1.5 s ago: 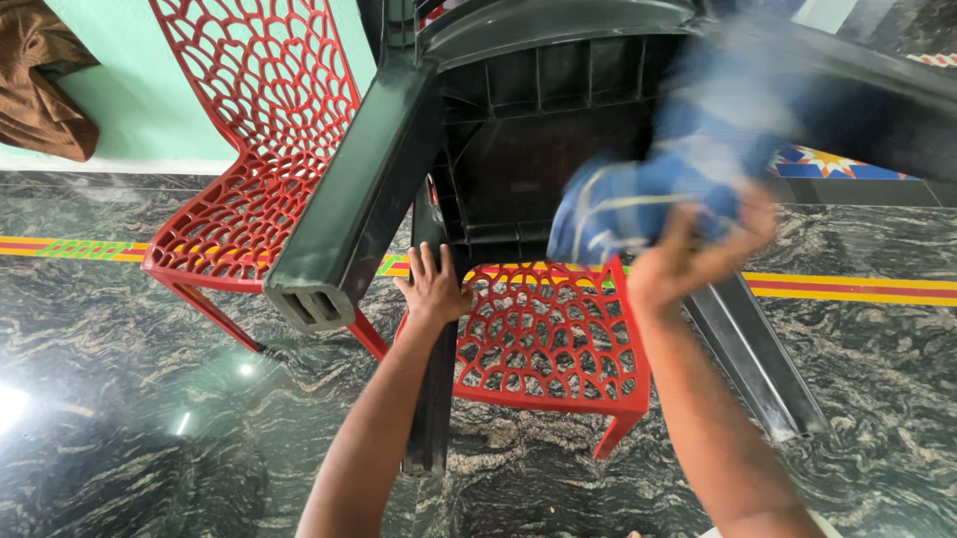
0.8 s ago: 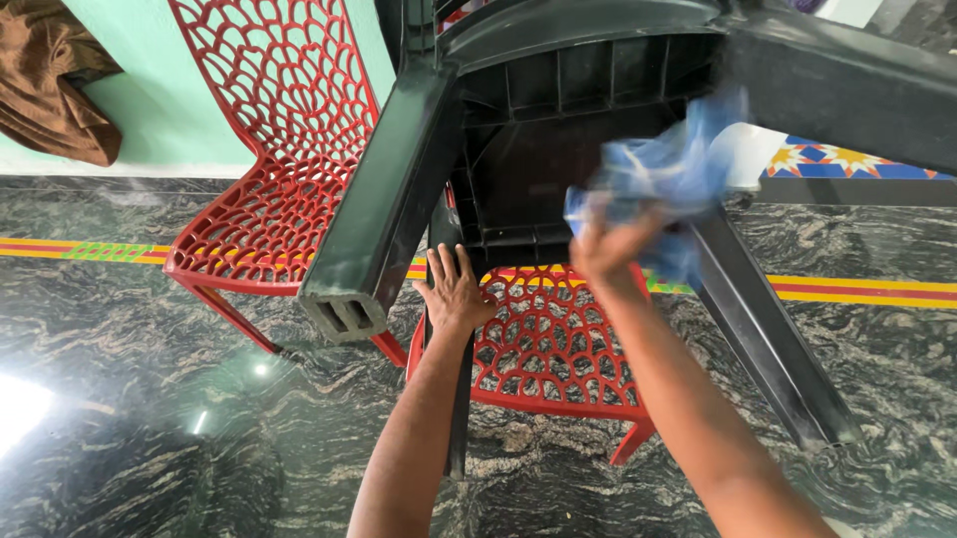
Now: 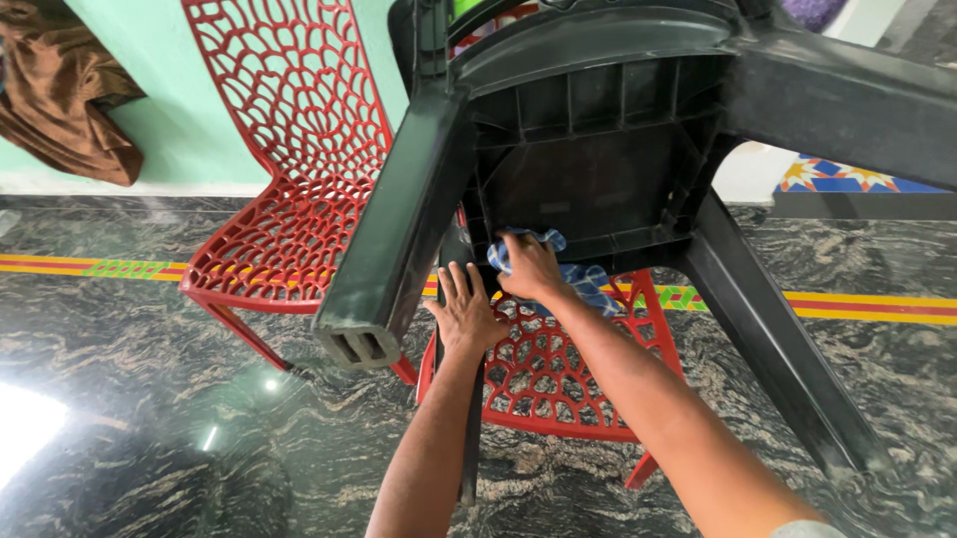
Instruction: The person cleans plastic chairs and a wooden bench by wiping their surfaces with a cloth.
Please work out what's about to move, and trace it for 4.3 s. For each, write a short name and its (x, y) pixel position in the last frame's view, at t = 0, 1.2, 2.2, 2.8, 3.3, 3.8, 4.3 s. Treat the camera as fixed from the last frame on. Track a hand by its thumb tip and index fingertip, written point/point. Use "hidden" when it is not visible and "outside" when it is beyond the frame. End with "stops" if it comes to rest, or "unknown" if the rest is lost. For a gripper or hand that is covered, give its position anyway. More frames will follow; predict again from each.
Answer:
blue checked cloth: (565, 271) (665, 239) (626, 274) (555, 305) (638, 265) (616, 292) (643, 303)
left hand: (503, 333)/(468, 263) (505, 316)/(439, 267) (491, 318)/(437, 268) (499, 315)/(441, 267) (487, 322)/(439, 270) stops
right hand: (499, 274)/(503, 230) (628, 286)/(641, 227) (609, 281)/(629, 233) (565, 296)/(558, 279) (586, 249)/(610, 245) (622, 257)/(640, 230) (646, 274)/(644, 265)

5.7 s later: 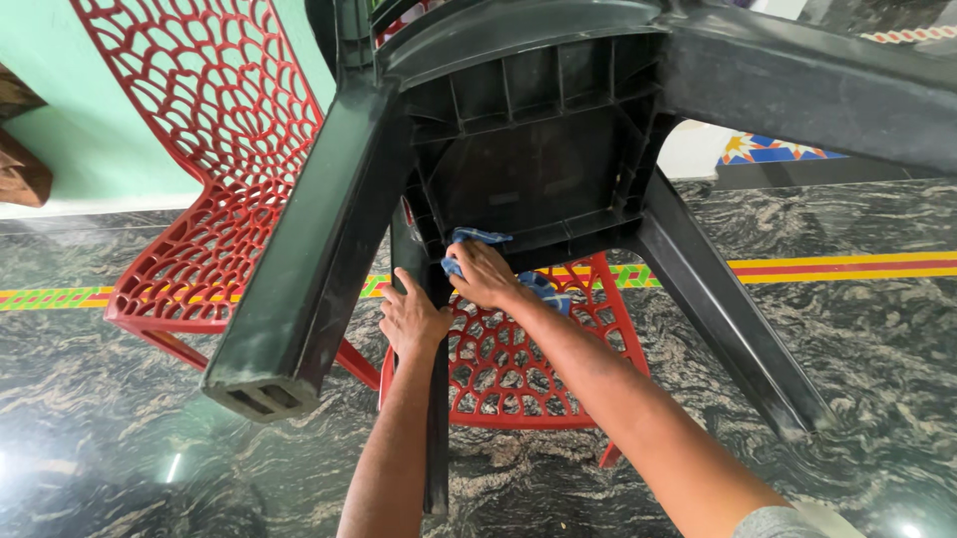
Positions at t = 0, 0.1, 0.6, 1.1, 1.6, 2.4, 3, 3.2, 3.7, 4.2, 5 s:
blue checked cloth: (501, 265) (498, 266) (510, 249) (484, 250) (519, 282) (536, 282) (530, 305) (518, 347) (486, 323) (497, 316) (512, 306)
left hand: (448, 315)/(392, 269) (448, 316)/(392, 270) (447, 311)/(393, 266) (449, 315)/(394, 268) (451, 313)/(396, 266) (423, 282)/(387, 267) (414, 281)/(379, 266) (413, 282)/(381, 267) (423, 284)/(385, 268) (425, 287)/(388, 270) (432, 289)/(389, 266)
right hand: (449, 269)/(452, 250) (459, 271)/(455, 249) (503, 241)/(512, 218) (479, 242)/(476, 216) (478, 274)/(468, 235) (480, 270)/(456, 242) (447, 325)/(443, 294) (482, 429)/(454, 420) (467, 320)/(473, 277) (507, 300)/(510, 272) (507, 287)/(522, 252)

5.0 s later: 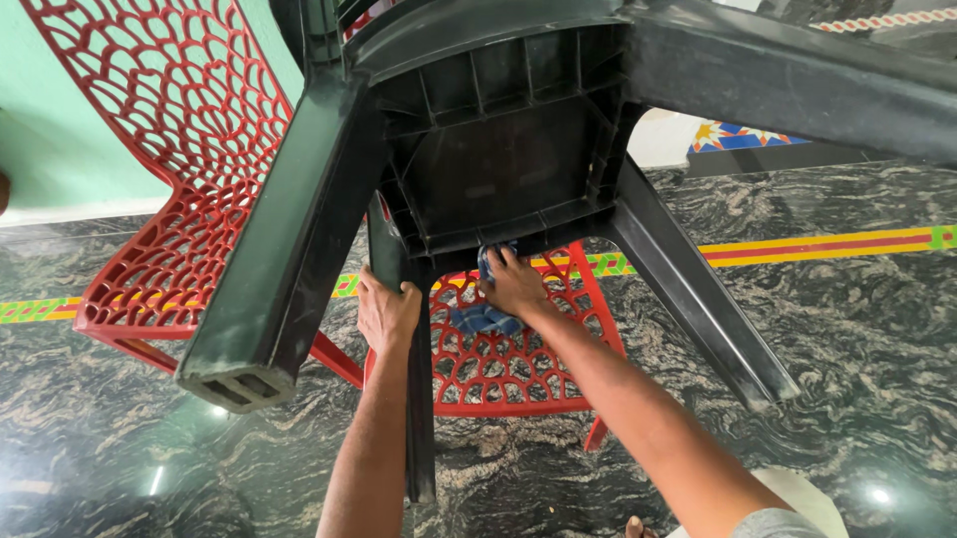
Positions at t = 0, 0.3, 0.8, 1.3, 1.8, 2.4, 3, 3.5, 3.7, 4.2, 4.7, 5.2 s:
blue checked cloth: (487, 299) (558, 316) (511, 238) (528, 256) (573, 271) (563, 275) (558, 271) (583, 275) (588, 269) (577, 262) (581, 256) (609, 265)
left hand: (405, 286)/(361, 265) (412, 291)/(367, 272) (463, 315)/(430, 245) (465, 315)/(428, 248) (466, 319)/(431, 249) (461, 324)/(430, 250) (453, 324)/(446, 256) (468, 323)/(445, 251) (465, 323)/(451, 253) (466, 327)/(451, 256) stops
right hand: (481, 280)/(494, 246) (554, 292)/(540, 277) (487, 254)/(500, 236) (529, 258)/(525, 242) (580, 242)/(585, 228) (568, 260)/(567, 250) (560, 260)/(563, 252) (587, 260)/(602, 253) (598, 248)/(605, 232) (574, 239)/(587, 214) (588, 229)/(590, 220) (617, 250)/(611, 240)

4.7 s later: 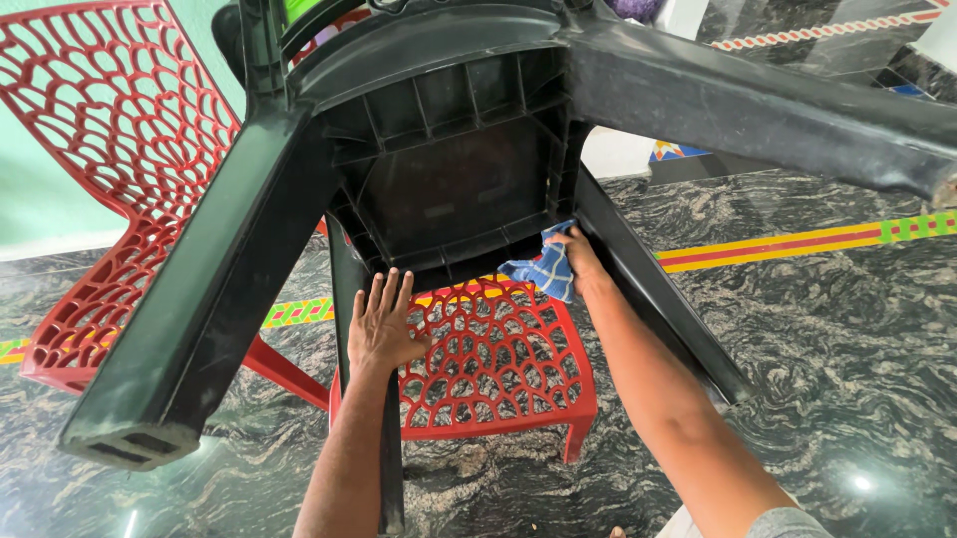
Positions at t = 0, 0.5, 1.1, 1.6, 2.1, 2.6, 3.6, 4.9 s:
blue checked cloth: (546, 266) (571, 274) (555, 263) (533, 236) (469, 251) (539, 248) (426, 290) (378, 232)
left hand: (431, 346)/(407, 274) (437, 346)/(409, 272) (437, 345)/(406, 271) (437, 345)/(394, 273) (436, 347)/(393, 274) (436, 346)/(391, 272) (422, 342)/(380, 271) (429, 347)/(388, 277)
right hand: (550, 239)/(552, 230) (578, 258)/(572, 249) (553, 240)/(573, 215) (507, 271)/(510, 226) (467, 294)/(447, 247) (530, 262)/(534, 212) (416, 294)/(402, 259) (381, 225)/(389, 207)

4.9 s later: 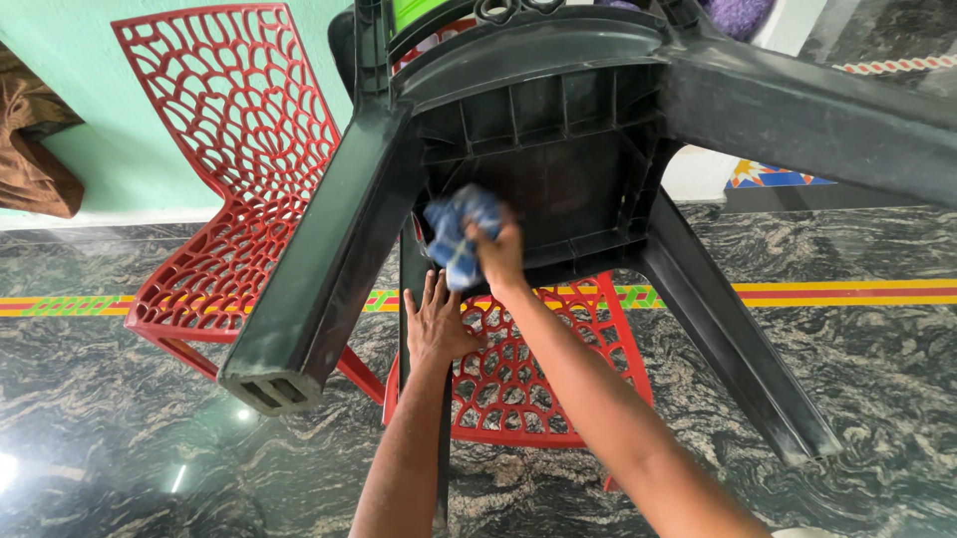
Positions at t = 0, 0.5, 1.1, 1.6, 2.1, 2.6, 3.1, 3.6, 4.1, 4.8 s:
blue checked cloth: (461, 232) (448, 210) (530, 269) (551, 221) (624, 190) (633, 205) (641, 174) (659, 205) (697, 271) (660, 184)
black plastic chair with green backrest: (531, 191) (535, 190) (556, 196) (556, 196) (553, 203) (560, 190) (567, 188) (590, 194) (555, 200) (555, 200)
left hand: (489, 351)/(458, 276) (494, 355)/(460, 274) (511, 293)/(499, 278) (521, 202)/(504, 187) (634, 163)/(582, 156) (660, 219)/(649, 174) (673, 201)/(668, 150) (680, 205)/(667, 141) (693, 255)/(698, 194) (398, 345)/(350, 299)
right hand: (466, 225)/(473, 209) (444, 219)/(457, 195) (526, 267)/(532, 239) outside outside outside outside outside (751, 253)/(739, 245) (635, 140)/(662, 114)

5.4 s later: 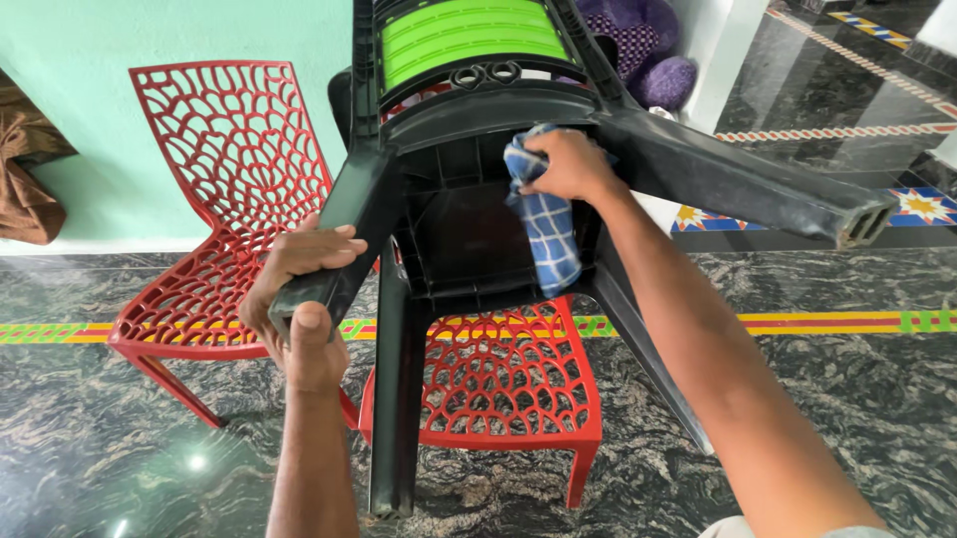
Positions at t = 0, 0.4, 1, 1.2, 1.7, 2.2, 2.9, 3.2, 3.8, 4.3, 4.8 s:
blue checked cloth: (544, 212) (475, 173) (492, 181) (564, 184) (525, 185) (463, 197) (462, 130) (447, 175) (457, 148) (469, 216) (635, 247)
black plastic chair with green backrest: (486, 217) (479, 208) (485, 204) (498, 211) (509, 210) (518, 212) (526, 200) (523, 203) (527, 198) (527, 207) (527, 221)
left hand: (310, 308)/(345, 263) (303, 320)/(334, 265) (327, 391)/(353, 312) (365, 413)/(380, 338) (433, 499)/(433, 409) outside/(478, 470) outside/(503, 485) outside/(497, 490) outside/(488, 490) outside/(488, 499) outside/(475, 480)
right hand: (530, 178)/(531, 149) (476, 123)/(507, 96) (509, 148)/(500, 117) (580, 146)/(569, 120) (536, 134)/(520, 109) (452, 179)/(429, 159) (414, 121)/(415, 84) (407, 210)/(403, 179) (402, 135)/(397, 105) (442, 197)/(431, 177) (636, 197)/(628, 170)

